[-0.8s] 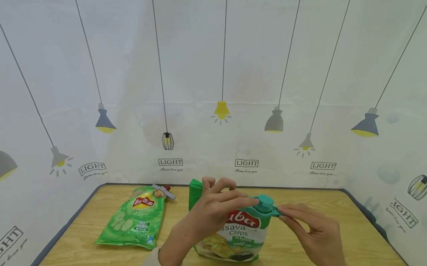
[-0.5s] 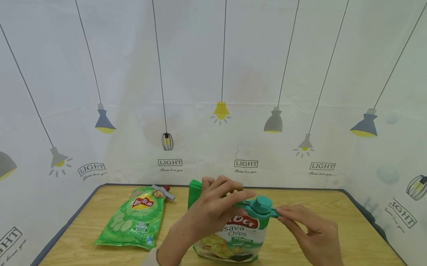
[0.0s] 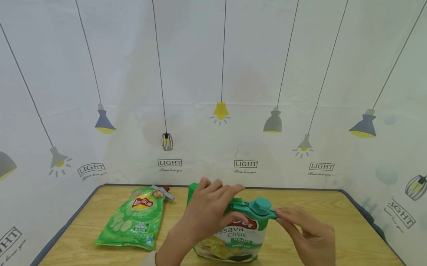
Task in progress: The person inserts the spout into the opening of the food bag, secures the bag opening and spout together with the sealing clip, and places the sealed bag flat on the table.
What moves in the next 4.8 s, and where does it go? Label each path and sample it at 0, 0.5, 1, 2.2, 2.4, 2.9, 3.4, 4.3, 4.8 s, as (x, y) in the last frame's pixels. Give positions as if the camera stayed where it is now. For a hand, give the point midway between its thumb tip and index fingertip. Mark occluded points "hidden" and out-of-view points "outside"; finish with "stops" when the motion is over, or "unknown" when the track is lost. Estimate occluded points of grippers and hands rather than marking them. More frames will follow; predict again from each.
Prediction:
green and white Chuba cassava chips bag: (229, 229) (227, 229) (226, 231) (226, 230) (226, 230) (225, 229) (228, 227) (227, 224) (228, 219)
teal sealing clip with spout: (258, 208) (253, 207) (248, 207) (248, 208) (248, 208) (249, 205) (255, 200) (259, 202) (258, 191)
left hand: (245, 198) (241, 191) (235, 187) (238, 198) (238, 197) (239, 194) (217, 184) (205, 230) (207, 231)
right hand: (276, 211) (271, 213) (265, 215) (264, 215) (264, 215) (265, 214) (269, 210) (263, 232) unknown

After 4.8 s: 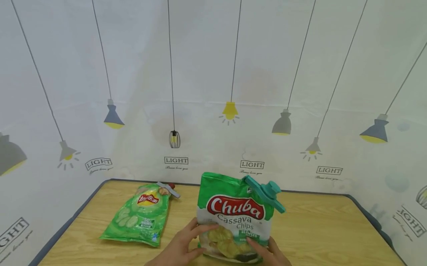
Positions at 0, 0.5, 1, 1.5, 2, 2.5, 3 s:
green and white Chuba cassava chips bag: (234, 219) (233, 215) (227, 222) (225, 224) stops
teal sealing clip with spout: (266, 193) (256, 179) (245, 194) (243, 197) (241, 192) stops
left hand: (213, 231) (214, 233) (212, 231) (209, 226) (205, 226) stops

